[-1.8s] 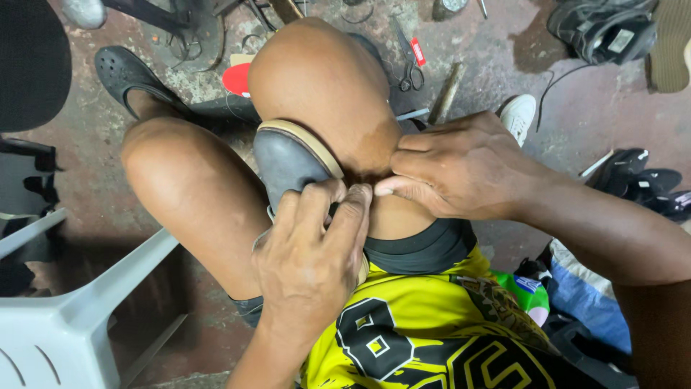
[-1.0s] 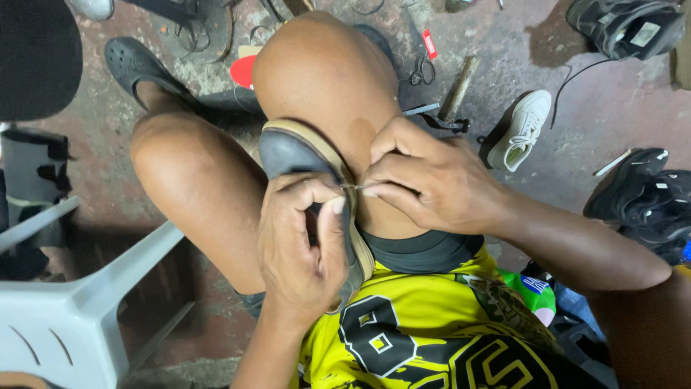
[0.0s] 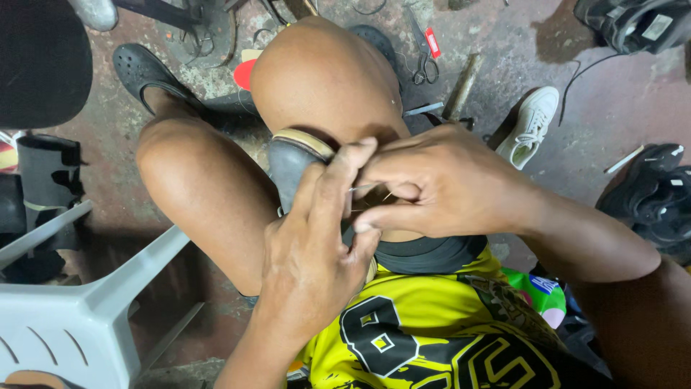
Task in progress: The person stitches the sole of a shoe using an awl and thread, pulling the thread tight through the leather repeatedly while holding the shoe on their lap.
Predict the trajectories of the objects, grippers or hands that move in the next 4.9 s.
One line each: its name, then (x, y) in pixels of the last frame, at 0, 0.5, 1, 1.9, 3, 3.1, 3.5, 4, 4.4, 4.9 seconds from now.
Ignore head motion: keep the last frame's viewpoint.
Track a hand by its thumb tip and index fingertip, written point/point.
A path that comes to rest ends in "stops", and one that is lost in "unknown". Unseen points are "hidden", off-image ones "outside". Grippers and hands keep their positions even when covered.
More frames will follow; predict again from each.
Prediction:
gray lace-up shoe with tan sole: (318, 216) (317, 218) (321, 221) (300, 215) (300, 219) (300, 218) (301, 214) (299, 206) (302, 214) (302, 208)
wooden-handled stitching awl: hidden hidden hidden (373, 167) (343, 165) (342, 165) (345, 161) (339, 162) stops
thin tan stitching thread: (365, 192) (375, 166) (354, 195) (351, 168) (342, 150) (341, 145) (323, 155) (282, 310) (317, 158) (319, 154)
left hand: (375, 218)/(362, 136) (379, 221)/(342, 130) (379, 205)/(322, 117) (306, 296)/(305, 306) (282, 338)/(292, 352) (281, 339)/(290, 347) (268, 345)/(283, 335) (331, 279)/(324, 272) (309, 279)/(321, 284) (311, 259)/(324, 271)
right hand: (366, 213)/(365, 195) (525, 47)/(534, 41) (394, 207)/(371, 166) (328, 204)/(324, 138) (309, 204)/(290, 142) (312, 204)/(291, 141) (317, 199)/(293, 139) (306, 200)/(285, 139) (305, 210)/(284, 148) (303, 201)/(283, 138)

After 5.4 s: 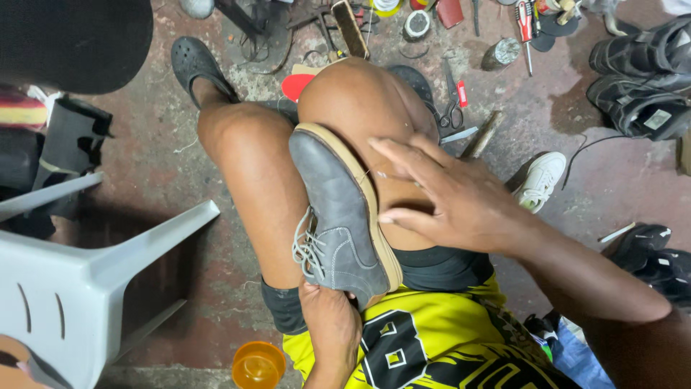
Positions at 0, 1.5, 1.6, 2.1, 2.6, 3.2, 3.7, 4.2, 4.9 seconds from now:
gray lace-up shoe with tan sole: (343, 214) (353, 223) (354, 226) (349, 220) (352, 211) (352, 231) (355, 235) (355, 242) (355, 234)
wooden-handled stitching awl: hidden (371, 151) (375, 152) (397, 155) (419, 158) (427, 194) (413, 204) (419, 206) (398, 201)
thin tan stitching thread: (373, 173) hidden hidden hidden hidden (416, 140) (376, 204) (380, 213) (402, 157)
left hand: (333, 256)/(339, 252) (341, 285)/(348, 262) (334, 298)/(345, 272) (342, 290)/(345, 284) (263, 220)/(198, 176) (330, 201)/(307, 153) (330, 206)/(317, 155) (339, 216)/(331, 172) (342, 198)/(334, 162)
right hand: (381, 221)/(371, 134) (327, 147)/(347, 159) (369, 124)/(370, 134) (339, 130)/(351, 148) (378, 168)/(373, 151) (386, 205)/(377, 192) (365, 230)/(368, 194) (372, 230)/(369, 198) (437, 210)/(422, 193)

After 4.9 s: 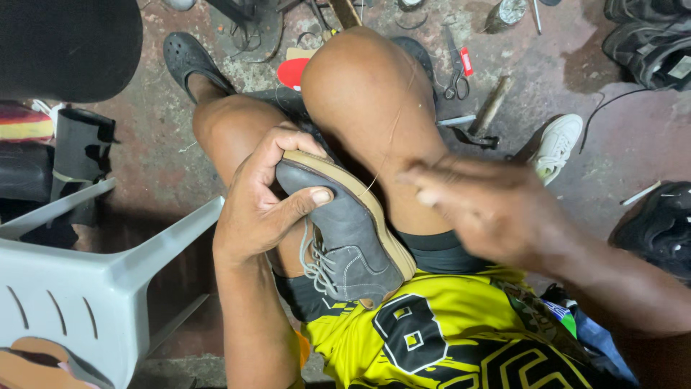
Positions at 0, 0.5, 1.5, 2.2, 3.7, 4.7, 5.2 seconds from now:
gray lace-up shoe with tan sole: (345, 229) (347, 227) (354, 223) (353, 225) (352, 218) (355, 220) (357, 208)
wooden-handled stitching awl: (387, 191) (371, 189) hidden (375, 181) (418, 161) (379, 179) (391, 170)
thin tan stitching thread: (387, 151) (387, 151) (387, 151) (387, 151) (387, 151) (387, 151) (349, 244)
left hand: (329, 194)/(318, 156) (333, 191)/(322, 151) (354, 176)/(337, 141) (346, 182)/(331, 149) (346, 176)/(336, 142) (357, 184)/(339, 135) (303, 222)/(265, 161)
right hand: (430, 197)/(413, 181) (405, 206)/(378, 181) (414, 210)/(385, 172) (406, 196)/(386, 178) (393, 175)/(379, 169) (401, 191)/(383, 174) (402, 183)/(408, 170)

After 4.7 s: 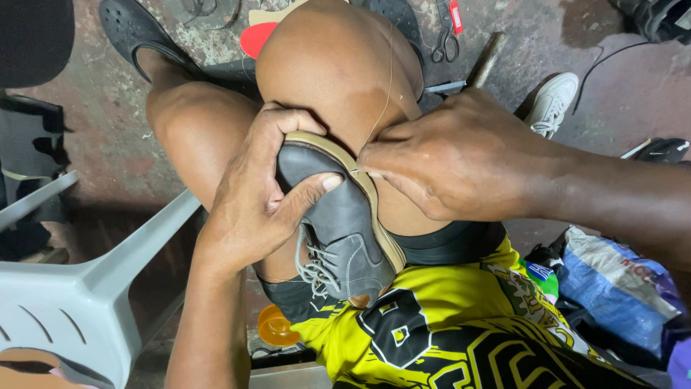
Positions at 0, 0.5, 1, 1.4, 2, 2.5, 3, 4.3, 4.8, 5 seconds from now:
gray lace-up shoe with tan sole: (339, 220) (340, 209) (340, 205) (354, 194) (367, 191) (363, 200) (350, 254) (355, 214) (360, 187) (365, 182)
wooden-handled stitching awl: (365, 171) (377, 163) (447, 156) (470, 161) (479, 179) (472, 193) hidden (475, 219) (468, 172) (480, 177)
thin tan stitching thread: (382, 112) (338, 235) (315, 298) (292, 350) (293, 321) (295, 329) (297, 338) (261, 322) (280, 314) hidden
left hand: (340, 178)/(315, 123) (276, 236)/(227, 162) (295, 307)/(289, 305) outside/(269, 386) (341, 255)/(351, 240) (356, 272)/(349, 264) (229, 341)/(222, 330) (329, 295)/(333, 288) (361, 243)/(357, 224) (374, 230)/(368, 199)
right hand: (390, 184)/(369, 164) (391, 178)/(397, 162) (432, 170)/(415, 153) (447, 170)/(434, 153) (453, 186)/(442, 168) (359, 326)/(355, 281) (363, 288)/(378, 289) (338, 286)/(341, 272) (343, 300)/(345, 278) (364, 308)/(361, 264)

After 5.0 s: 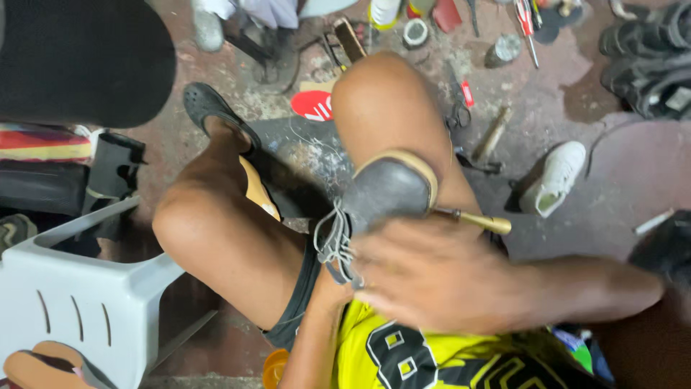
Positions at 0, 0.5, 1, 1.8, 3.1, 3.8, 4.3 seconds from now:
gray lace-up shoe with tan sole: (376, 216) (364, 225) (357, 205) (366, 202) (349, 212) (340, 233) (346, 227)
wooden-handled stitching awl: (477, 220) hidden hidden (427, 189) (406, 185) (409, 175) (411, 169)
thin tan stitching thread: hidden hidden hidden hidden (399, 189) (377, 194) (385, 191)
left hand: (381, 259)/(378, 232) (386, 249)/(379, 211) (364, 248)/(354, 206) (357, 252)/(360, 217) (349, 244)/(349, 219) (342, 250)/(348, 231) (340, 270)/(352, 251)
right hand: (361, 302)/(362, 264) (389, 190)/(393, 152) (409, 201)/(406, 141) (435, 192)/(424, 184) (414, 193)/(418, 185) (394, 202)/(405, 182) (397, 189)/(442, 160)

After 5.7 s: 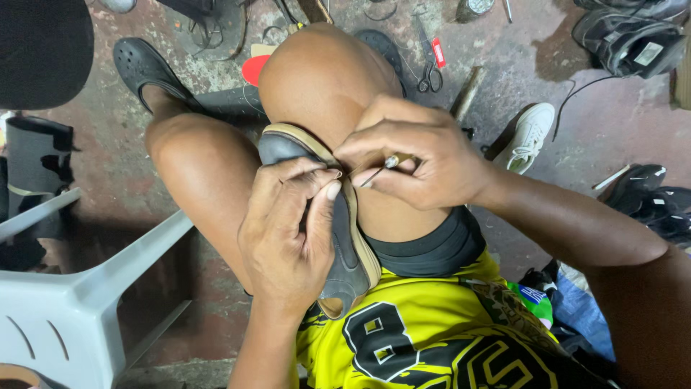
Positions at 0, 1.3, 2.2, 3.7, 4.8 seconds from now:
wooden-handled stitching awl: (397, 163) (412, 170) hidden (372, 153) (359, 153)
thin tan stitching thread: (341, 173) (360, 183) (381, 146) (353, 149) (299, 292)
left hand: (329, 184)/(328, 175) (336, 196)/(322, 155) (378, 201)/(305, 109) (296, 303)/(294, 300) (293, 301)/(295, 328)
right hand: (360, 179)/(342, 147) (380, 194)/(386, 183) unknown

